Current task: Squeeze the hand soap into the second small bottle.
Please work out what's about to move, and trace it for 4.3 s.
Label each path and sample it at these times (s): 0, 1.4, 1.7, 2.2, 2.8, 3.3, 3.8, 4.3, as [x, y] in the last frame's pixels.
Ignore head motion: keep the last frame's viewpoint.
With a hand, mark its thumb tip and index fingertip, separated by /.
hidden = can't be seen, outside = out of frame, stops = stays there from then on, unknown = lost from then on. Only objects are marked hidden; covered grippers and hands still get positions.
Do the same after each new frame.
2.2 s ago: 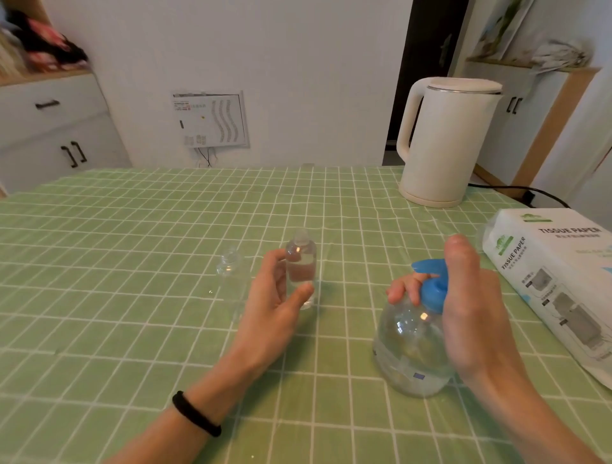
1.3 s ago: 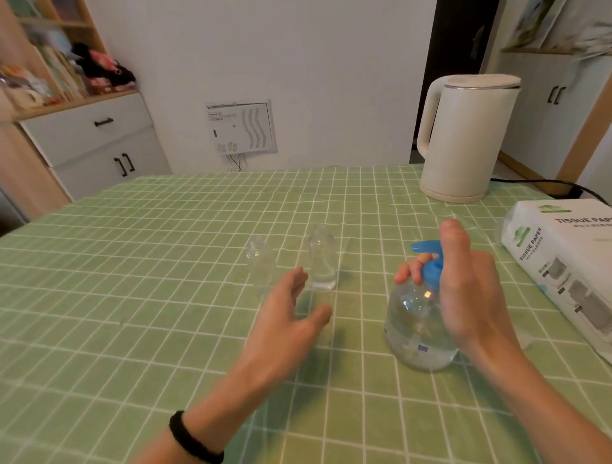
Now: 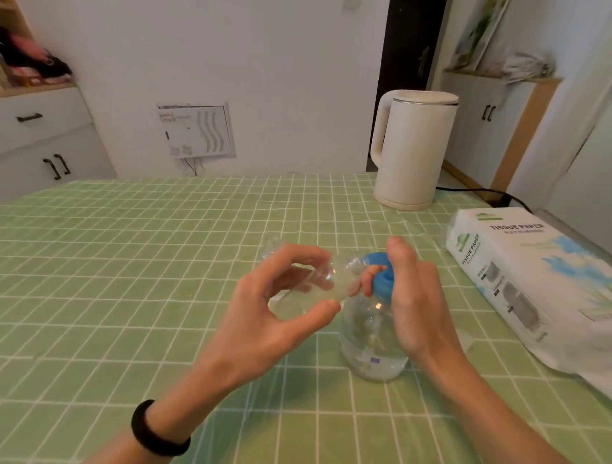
right hand: [402, 233]/[361, 297] [390, 252]/[374, 299] [393, 243]/[372, 301] [394, 242]/[370, 300] [391, 245]/[372, 300] [386, 250]/[373, 301] stops

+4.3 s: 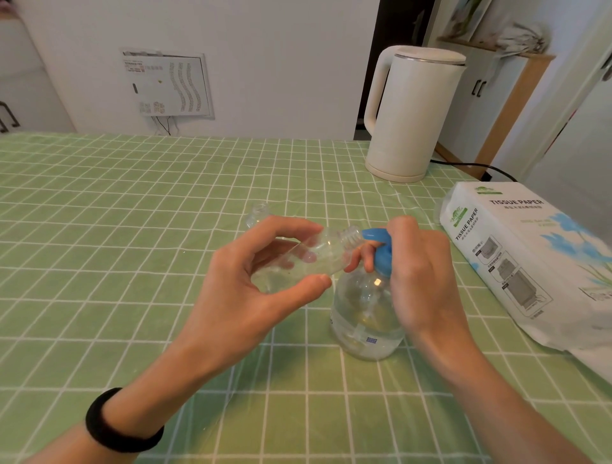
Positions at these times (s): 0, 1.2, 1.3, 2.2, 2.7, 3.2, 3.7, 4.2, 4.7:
left hand: [325, 273]/[318, 226] [326, 274]/[319, 223] [328, 275]/[321, 226] [328, 273]/[321, 222] [328, 271]/[320, 217] [330, 272]/[321, 216] [330, 270]/[324, 213] [327, 273]/[321, 220] [328, 277]/[322, 223]
right hand: [390, 222]/[372, 277] [398, 218]/[377, 274] [392, 226]/[372, 279] [394, 217]/[374, 276] [395, 213]/[374, 274] [422, 180]/[350, 244] [367, 164]/[345, 202] [363, 175]/[342, 210] [352, 182]/[331, 226]

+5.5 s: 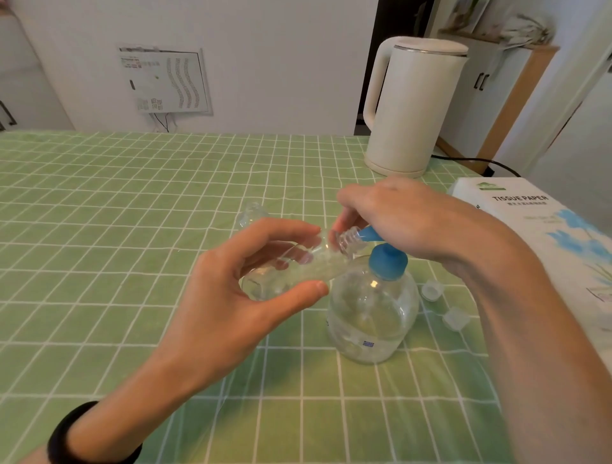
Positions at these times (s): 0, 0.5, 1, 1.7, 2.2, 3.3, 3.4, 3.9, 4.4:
left hand: [322, 281]/[315, 225] [326, 286]/[318, 228] [321, 291]/[315, 230] [321, 296]/[315, 232] stops
right hand: [343, 203]/[336, 242] [334, 210]/[319, 243] [329, 207]/[316, 237] [335, 215]/[319, 235] [340, 213]/[322, 235] [336, 225]/[316, 240] [339, 231]/[318, 245] [333, 232]/[315, 247] [332, 229]/[320, 250]

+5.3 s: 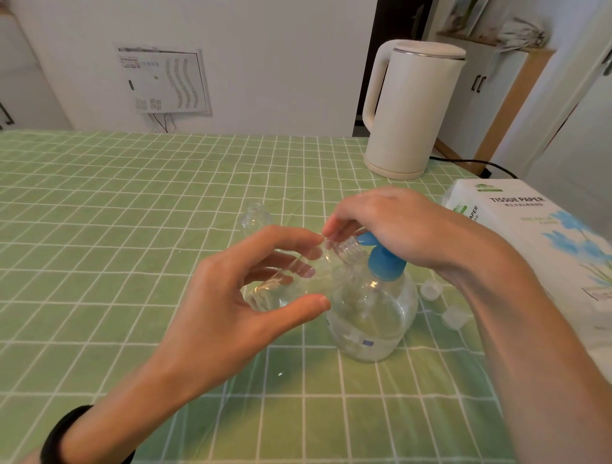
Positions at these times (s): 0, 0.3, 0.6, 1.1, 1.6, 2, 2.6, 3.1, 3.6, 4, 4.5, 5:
right hand: [337, 215]/[325, 241] [337, 224]/[324, 249] [338, 216]/[323, 240] [339, 211]/[320, 235] [347, 208]/[323, 231] [349, 216]/[321, 236] [348, 211]/[321, 230] [347, 214]/[320, 233] [344, 221]/[315, 236] [348, 206]/[323, 226] [343, 223]/[317, 240] [343, 221]/[317, 234]

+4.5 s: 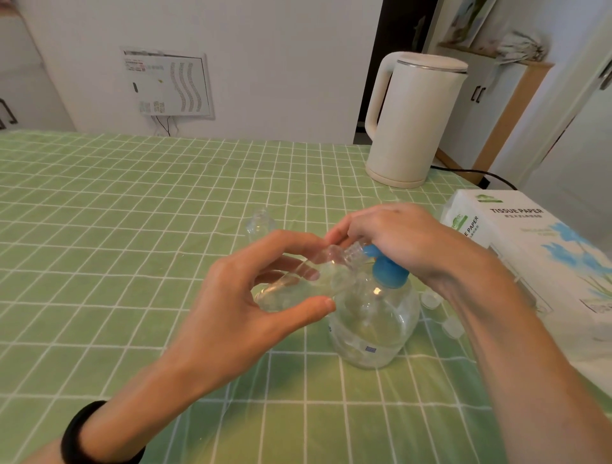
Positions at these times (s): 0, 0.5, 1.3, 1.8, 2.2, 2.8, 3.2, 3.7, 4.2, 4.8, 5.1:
left hand: [334, 300]/[327, 238] [333, 299]/[325, 238] [337, 303]/[329, 243] [337, 299]/[329, 241] [334, 298]/[326, 238] [335, 298]/[328, 238] [340, 295]/[336, 236] [340, 288]/[333, 232] [340, 293]/[336, 237] [341, 294]/[332, 236] [335, 291]/[331, 233]
right hand: [346, 231]/[321, 248] [346, 230]/[321, 241] [345, 227]/[322, 241] [343, 231]/[320, 246] [347, 225]/[324, 239] [346, 228]/[321, 241] [354, 215]/[329, 234] [355, 215]/[352, 231] [352, 214]/[324, 235] [347, 210]/[321, 233] [342, 221]/[315, 238]

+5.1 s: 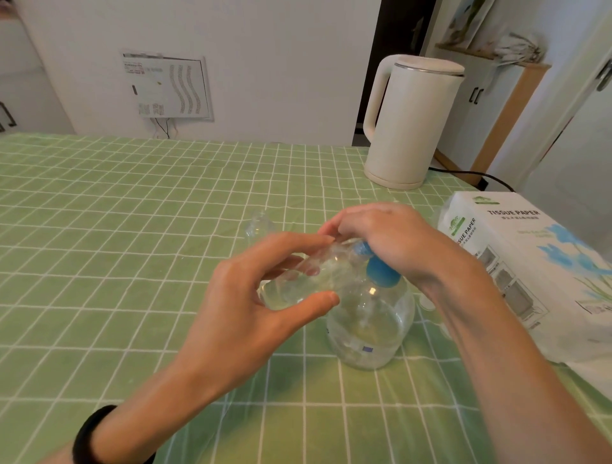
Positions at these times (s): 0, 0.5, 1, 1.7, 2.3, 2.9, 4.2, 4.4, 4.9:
right hand: [340, 224]/[313, 241] [336, 222]/[315, 242] [342, 206]/[330, 216] [346, 224]/[338, 232] [346, 222]/[318, 233] [340, 218]/[319, 234] [337, 208]/[334, 230] [337, 208]/[333, 230] [337, 203]/[336, 226]

